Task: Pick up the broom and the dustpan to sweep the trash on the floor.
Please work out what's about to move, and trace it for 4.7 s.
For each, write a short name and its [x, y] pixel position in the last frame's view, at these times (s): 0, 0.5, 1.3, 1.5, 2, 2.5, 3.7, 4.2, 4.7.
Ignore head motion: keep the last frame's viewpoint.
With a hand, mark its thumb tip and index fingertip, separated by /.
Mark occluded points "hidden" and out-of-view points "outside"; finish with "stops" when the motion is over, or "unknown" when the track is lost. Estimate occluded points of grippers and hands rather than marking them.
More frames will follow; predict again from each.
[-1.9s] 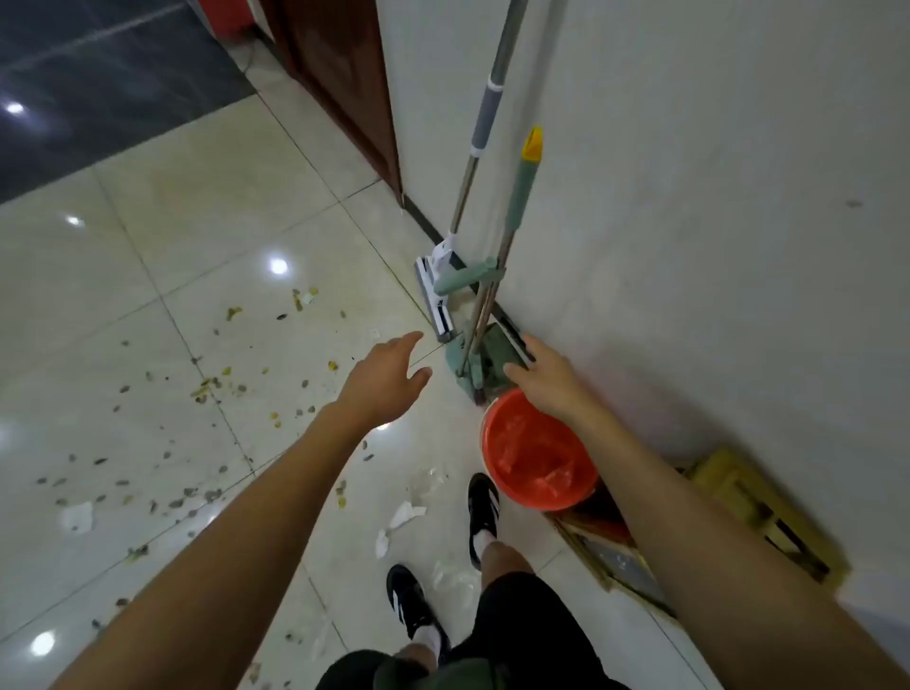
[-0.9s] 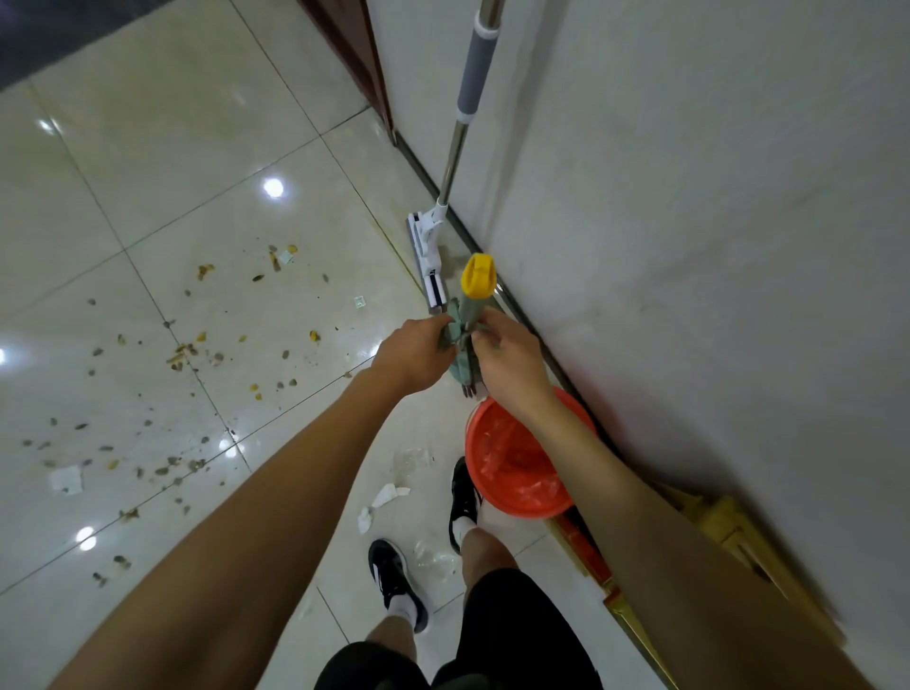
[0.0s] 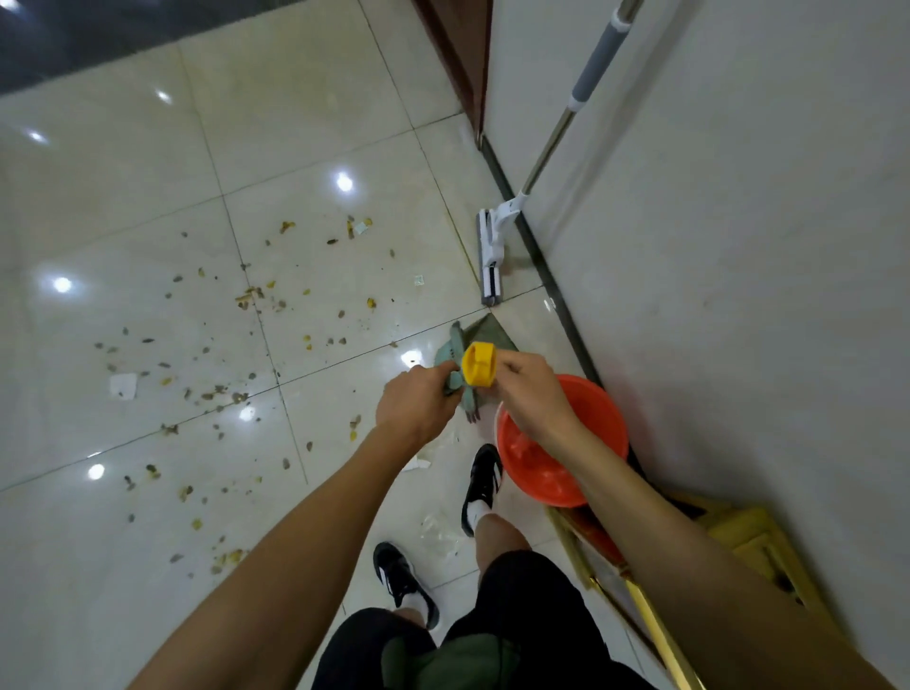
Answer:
green broom with yellow-tipped handle: [472, 366] [339, 526] [316, 591] [340, 623] [357, 689] outside outside outside [364, 680]
green long-handled dustpan: [469, 344] [365, 401] [273, 413] [258, 432] [248, 555] [300, 667] [345, 670] [345, 686] [312, 679]
left hand: [460, 381]/[448, 382] [303, 558]/[307, 534] [298, 678]/[288, 637] outside/[313, 674] outside outside outside outside outside
right hand: [479, 360]/[459, 370] [283, 605]/[273, 614] outside outside outside outside outside outside outside

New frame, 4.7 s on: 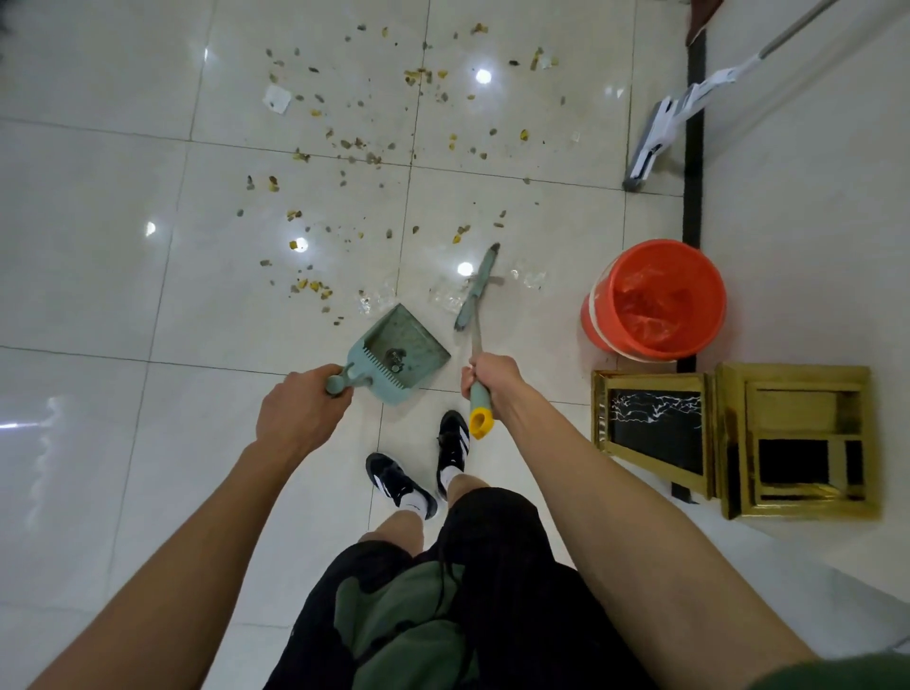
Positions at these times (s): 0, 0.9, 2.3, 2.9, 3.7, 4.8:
green broom with yellow-tipped handle: [476, 339] [238, 332] [367, 228] [194, 218] [263, 211] [234, 160]
green long-handled dustpan: [395, 356] [171, 411] [239, 284] [106, 285] [113, 243] [103, 189]
scattered peel and shell scraps: [363, 149] [363, 149] [313, 99] [224, 96] [244, 93] [265, 65]
left hand: [349, 381]/[345, 391] [139, 451]/[146, 461] [213, 296]/[211, 303] [71, 303]/[74, 306] [92, 256]/[98, 258] [60, 195]/[61, 202]
right hand: [472, 369]/[469, 367] [310, 348]/[312, 352] [434, 251]/[431, 251] [273, 236]/[271, 234] [324, 226]/[329, 230] [301, 196]/[306, 199]

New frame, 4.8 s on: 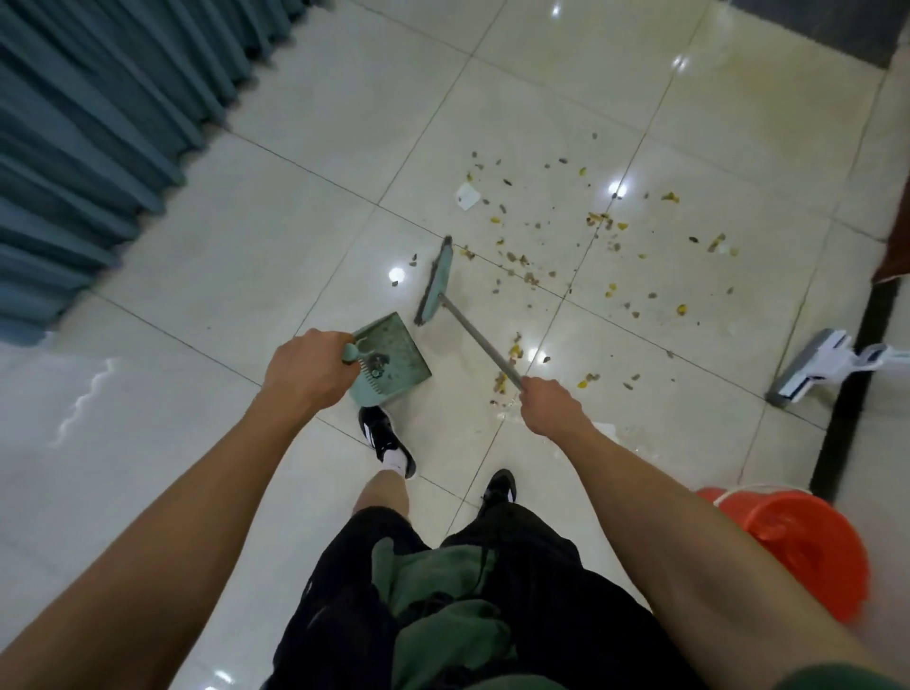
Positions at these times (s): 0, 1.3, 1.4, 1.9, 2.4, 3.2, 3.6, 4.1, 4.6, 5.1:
green broom with yellow-tipped handle: [478, 336] [472, 263] [494, 267] [499, 238] [396, 135] [467, 159] [526, 211] [514, 134] [430, 30] [459, 48]
green long-handled dustpan: [384, 361] [345, 231] [372, 226] [404, 198] [305, 104] [369, 96] [446, 117] [439, 82] outside outside
scattered peel and shell scraps: [547, 273] [510, 187] [527, 187] [540, 174] [461, 105] [503, 101] [561, 134] [551, 102] [491, 10] outside
square white paper scrap: [468, 196] [468, 196] [468, 196] [468, 196] [468, 196] [502, 188] [537, 179] [542, 256] stops
left hand: [350, 359]/[346, 363] [320, 234]/[326, 232] [341, 225]/[349, 225] [369, 185]/[374, 189] [277, 108]/[285, 109] [343, 89]/[350, 93] [426, 108]/[437, 110] [410, 62]/[418, 70] outside outside
right hand: [529, 397]/[527, 392] [513, 313]/[514, 315] [533, 321]/[532, 322] [532, 303]/[531, 305] [427, 187]/[429, 189] [488, 206]/[491, 210] [534, 260]/[535, 265] [519, 196]/[522, 201] [443, 72]/[445, 81] [469, 85]/[472, 92]

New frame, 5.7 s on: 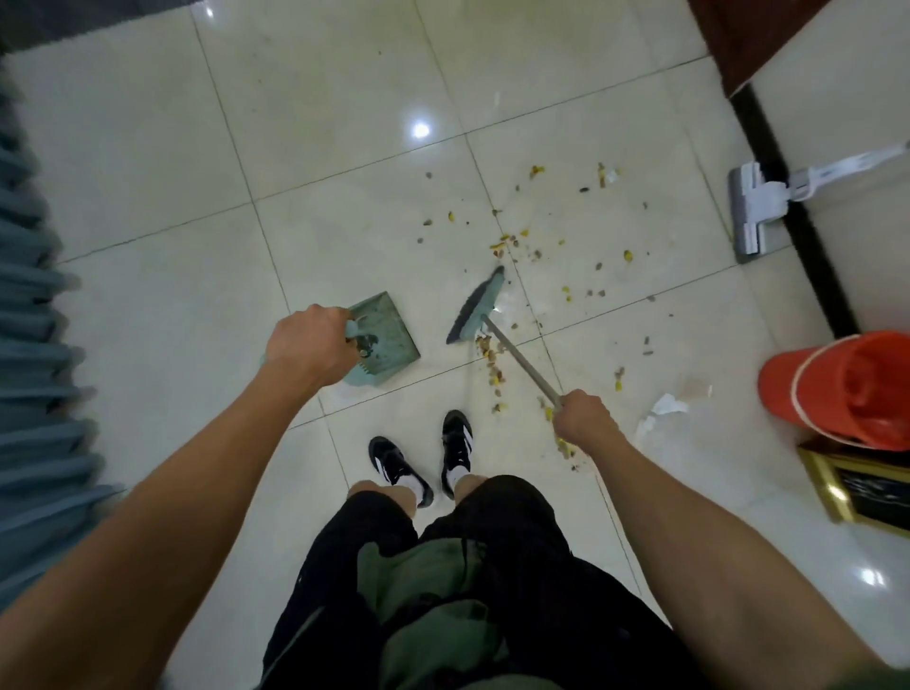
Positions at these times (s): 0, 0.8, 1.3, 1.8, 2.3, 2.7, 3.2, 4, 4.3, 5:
green broom with yellow-tipped handle: [518, 356] [414, 207] [363, 148] [435, 249] [516, 328] [519, 257] [486, 102] [503, 181] [513, 258] [559, 175]
green long-handled dustpan: [377, 339] [302, 208] [247, 138] [315, 171] [417, 249] [431, 214] [397, 51] [444, 56] [468, 109] [507, 50]
scattered peel and shell scraps: [526, 327] [479, 258] [436, 202] [478, 247] [516, 326] [522, 299] [497, 194] [510, 203] [510, 256] [529, 205]
left hand: [342, 341]/[346, 339] [259, 205]/[269, 207] [209, 142]/[221, 141] [284, 168]/[291, 170] [400, 227]/[393, 225] [406, 184]/[402, 178] [362, 33]/[358, 37] [413, 38]/[413, 47] [441, 85]/[439, 92] [479, 20]/[473, 26]
right hand: [565, 415]/[565, 412] [453, 272]/[453, 271] [392, 197]/[394, 204] [458, 312]/[462, 316] [528, 398]/[531, 396] [527, 338]/[528, 333] [492, 160]/[491, 168] [488, 243]/[493, 242] [490, 324]/[496, 323] [525, 251]/[531, 246]

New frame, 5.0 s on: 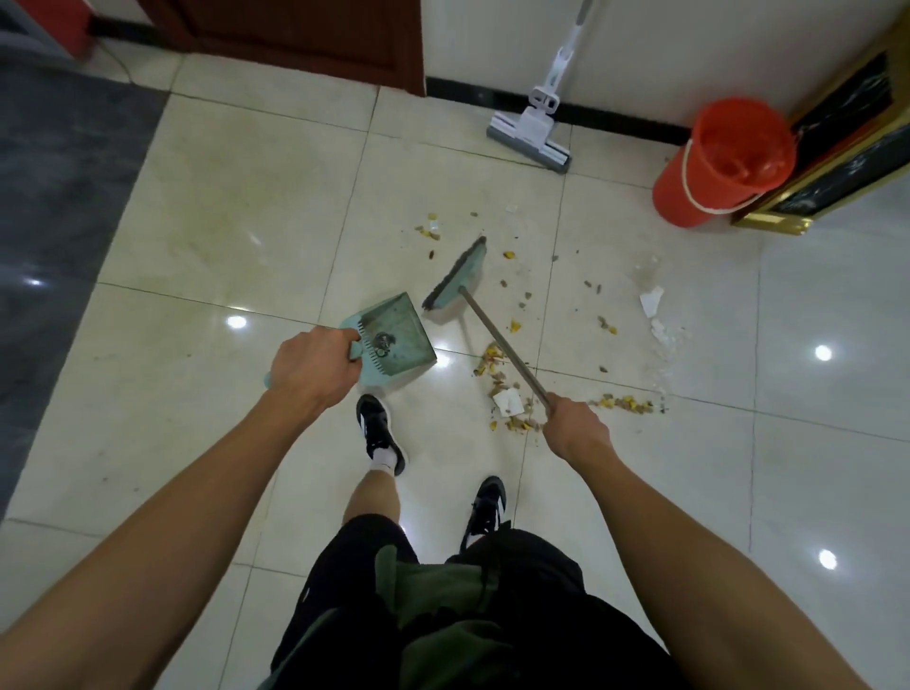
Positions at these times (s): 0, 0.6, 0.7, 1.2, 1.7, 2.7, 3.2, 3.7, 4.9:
green broom with yellow-tipped handle: [499, 340] [404, 243] [399, 226] [423, 171] [491, 232] [424, 206] [387, 123] [409, 167] [530, 377]
green long-handled dustpan: [391, 340] [277, 228] [284, 212] [344, 155] [396, 158] [316, 166] [303, 122] [320, 131] [438, 313]
scattered peel and shell scraps: [509, 381] [456, 344] [459, 338] [478, 271] [491, 277] [476, 246] [480, 197] [487, 212] [532, 367]
left hand: [352, 353]/[349, 357] [248, 242]/[251, 245] [248, 224]/[252, 228] [308, 152]/[308, 160] [366, 146]/[366, 153] [285, 150]/[284, 154] [260, 111]/[257, 120] [280, 124]/[280, 133] [415, 289]/[410, 291]
right hand: [558, 419]/[545, 402] [442, 292]/[456, 287] [438, 275]/[452, 264] [461, 217]/[460, 220] [504, 294]/[506, 296] [443, 275]/[447, 271] [412, 177]/[413, 181] [437, 214]/[441, 220] [541, 454]/[543, 451]

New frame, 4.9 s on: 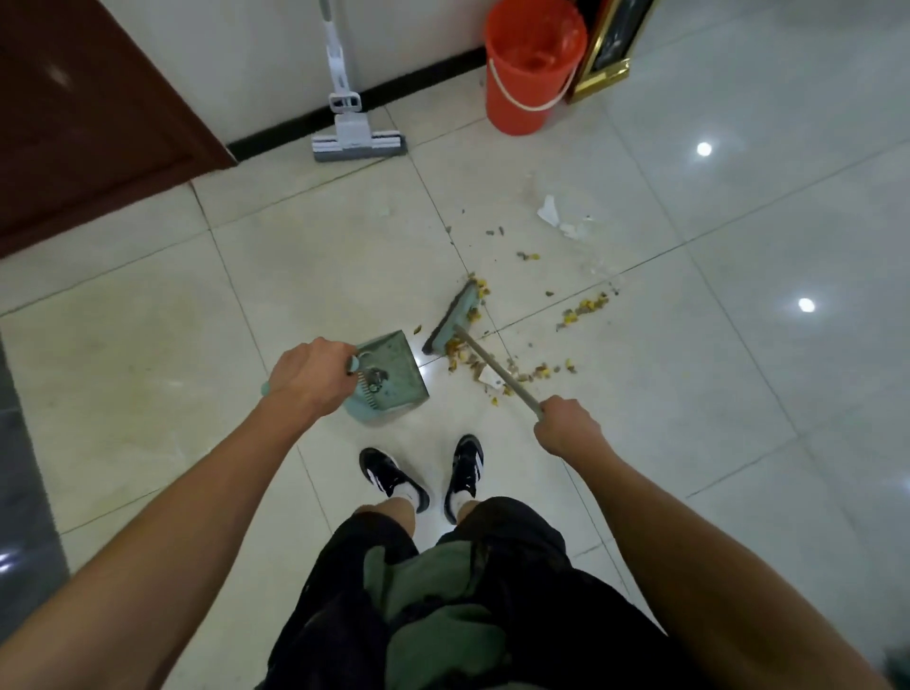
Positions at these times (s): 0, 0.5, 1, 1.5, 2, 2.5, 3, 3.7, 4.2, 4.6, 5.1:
green broom with yellow-tipped handle: [495, 366] [446, 338] [418, 294] [345, 180] [361, 150] [425, 212] [403, 158] [491, 79] [474, 130] [423, 132] [483, 98]
green long-handled dustpan: [382, 376] [335, 346] [283, 290] [241, 189] [265, 126] [312, 117] [288, 74] [402, 14] [422, 19] outside outside
scattered peel and shell scraps: [491, 356] [462, 337] [418, 315] [422, 242] [433, 199] [424, 229] [400, 201] [462, 179] [485, 186] [436, 159] [465, 146]
crumpled white tissue: [547, 211] [547, 211] [547, 211] [547, 211] [547, 211] [547, 211] [547, 211] [547, 211] [533, 94] [482, 103] [500, 100]
left hand: [349, 370]/[345, 374] [299, 338]/[297, 341] [258, 273]/[257, 274] [194, 184]/[197, 188] [217, 119]/[212, 123] [278, 96]/[278, 102] [260, 52]/[254, 58] outside outside outside outside
right hand: [547, 422]/[547, 417] [503, 402]/[497, 393] [455, 371]/[458, 364] [391, 238]/[390, 240] [397, 192]/[402, 196] [436, 268]/[440, 273] [401, 230]/[403, 232] [480, 123]/[484, 133] [444, 178]/[447, 187] [386, 171]/[388, 181] [427, 145]/[436, 150]

